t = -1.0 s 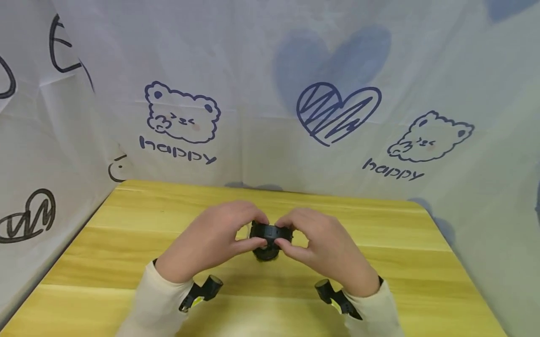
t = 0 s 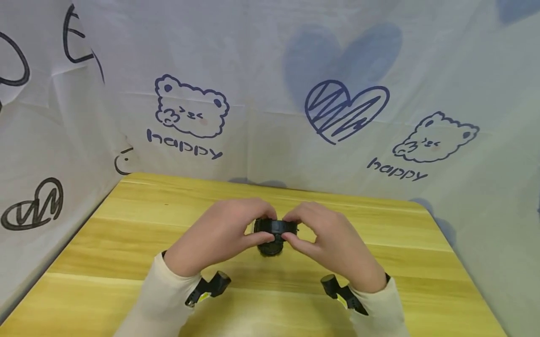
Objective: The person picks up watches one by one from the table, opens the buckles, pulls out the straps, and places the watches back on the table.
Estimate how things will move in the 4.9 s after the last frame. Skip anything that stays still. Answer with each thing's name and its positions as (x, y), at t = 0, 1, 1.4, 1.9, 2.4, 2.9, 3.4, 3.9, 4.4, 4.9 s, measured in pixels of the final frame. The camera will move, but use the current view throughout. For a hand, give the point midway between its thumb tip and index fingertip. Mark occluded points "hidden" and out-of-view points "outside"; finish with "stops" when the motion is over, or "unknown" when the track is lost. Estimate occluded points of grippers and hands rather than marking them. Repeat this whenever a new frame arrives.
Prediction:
left hand: (272, 228) (275, 219) (277, 218) (274, 220) (277, 227) (275, 234) (279, 224) (277, 222) (276, 221) (279, 218)
right hand: (281, 228) (282, 219) (283, 218) (281, 220) (279, 225) (276, 228) (279, 221) (279, 218) (283, 218) (292, 215)

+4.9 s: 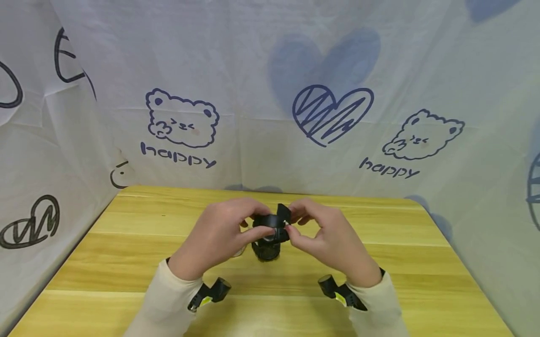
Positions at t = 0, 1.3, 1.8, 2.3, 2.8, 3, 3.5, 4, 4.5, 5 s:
black sports watch: (273, 227) (268, 230) (270, 228) (267, 233) (266, 235) (266, 236) (267, 235) (269, 234) (271, 233) (276, 230)
right hand: (283, 219) (276, 225) (279, 216) (274, 220) (271, 225) (270, 226) (272, 224) (275, 217) (275, 217) (282, 221)

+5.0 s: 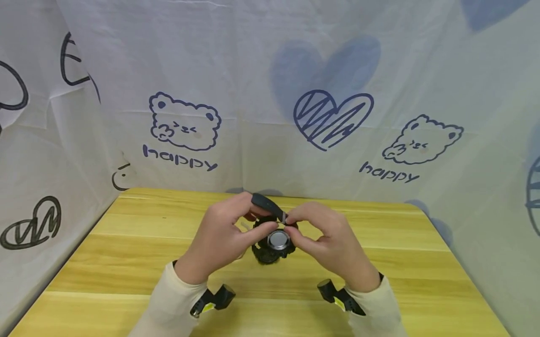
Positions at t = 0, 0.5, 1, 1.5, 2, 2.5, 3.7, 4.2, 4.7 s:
left hand: (273, 219) (273, 218) (276, 215) (274, 220) (269, 209) (273, 224) (273, 228) (274, 227) (274, 222)
right hand: (283, 224) (283, 221) (280, 224) (275, 225) (278, 222) (275, 227) (281, 235) (279, 229) (282, 225)

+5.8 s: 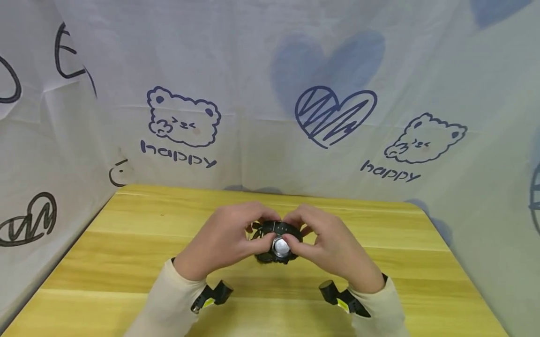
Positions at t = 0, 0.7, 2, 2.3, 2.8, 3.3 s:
black sports watch: (279, 241) (282, 240) (293, 248) (293, 252) (299, 251) (299, 251)
left hand: (275, 226) (273, 221) (280, 216) (284, 225) (293, 225) (294, 227)
right hand: (280, 229) (282, 228) (296, 211) (294, 219) (300, 221) (301, 223)

